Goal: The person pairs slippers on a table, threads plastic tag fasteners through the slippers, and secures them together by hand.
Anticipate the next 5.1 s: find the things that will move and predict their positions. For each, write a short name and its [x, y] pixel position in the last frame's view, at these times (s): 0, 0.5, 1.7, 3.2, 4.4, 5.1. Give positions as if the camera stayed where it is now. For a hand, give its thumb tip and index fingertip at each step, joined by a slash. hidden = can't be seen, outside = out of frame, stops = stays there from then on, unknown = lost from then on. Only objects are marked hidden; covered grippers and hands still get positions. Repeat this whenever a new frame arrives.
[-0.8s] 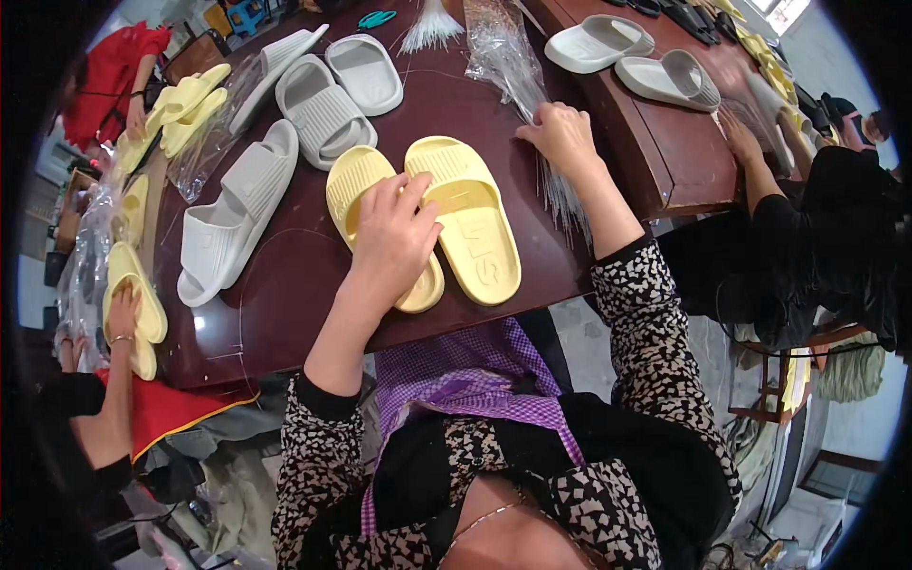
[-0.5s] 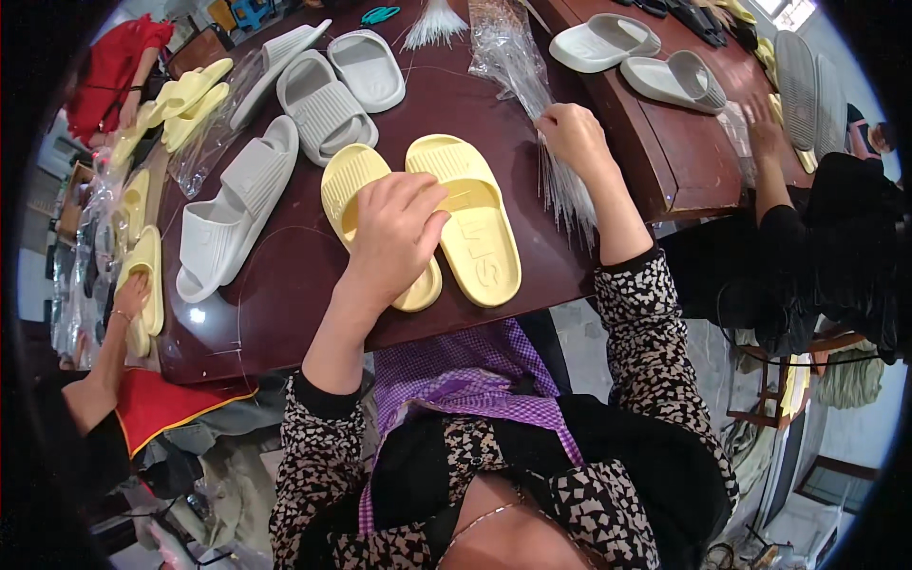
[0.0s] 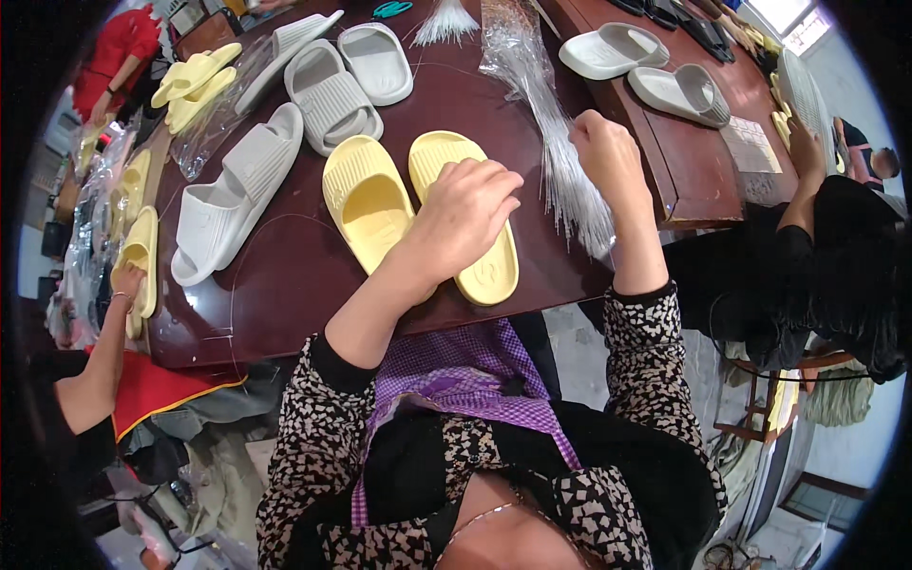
yellow slipper (left foot): [373, 214] [373, 214] [373, 214] [373, 214] [396, 232] [416, 279]
yellow slipper (right foot): [466, 215] [466, 215] [466, 215] [471, 210] [489, 231] [491, 246]
thin clear plastic tag fastener: [573, 125] [526, 175] [400, 273] [442, 221] [376, 141] [393, 129]
left hand: [511, 204]/[516, 183] [519, 181]/[523, 165] [391, 261]/[393, 259] [411, 246]/[409, 240] [428, 231]/[426, 227] [388, 149]/[391, 145]
right hand: [575, 135]/[583, 127] [529, 179]/[536, 173] [550, 129]/[538, 111] [497, 224]/[488, 219] [379, 112]/[375, 109] [403, 122]/[399, 118]

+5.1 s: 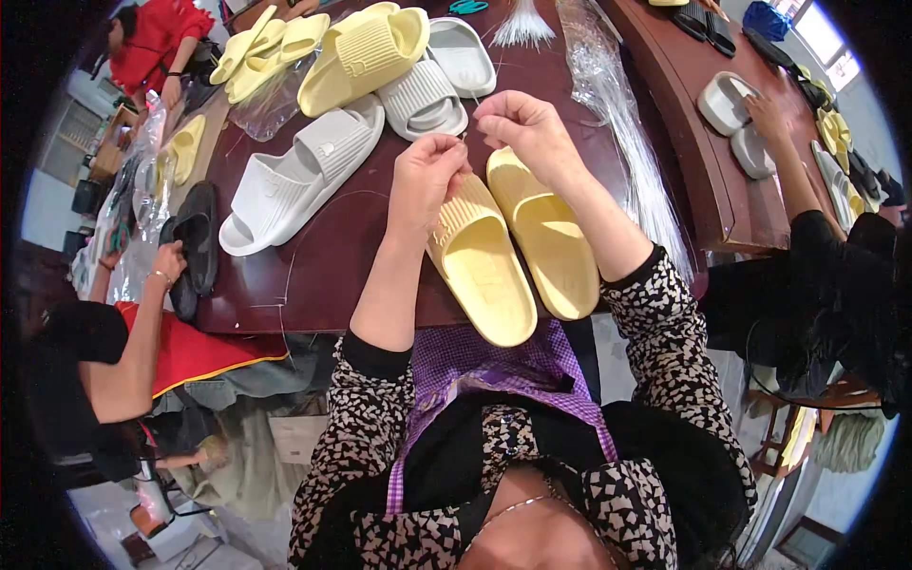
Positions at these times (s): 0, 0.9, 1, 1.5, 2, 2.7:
thin clear plastic tag fastener: [467, 130] [471, 140] [471, 142] [470, 145] [473, 147] [483, 144]
right hand: [477, 124]/[473, 121] [496, 151]/[488, 150] [494, 153]/[488, 152] [492, 155]/[488, 154] [492, 154]/[488, 154] [509, 143]/[503, 140]

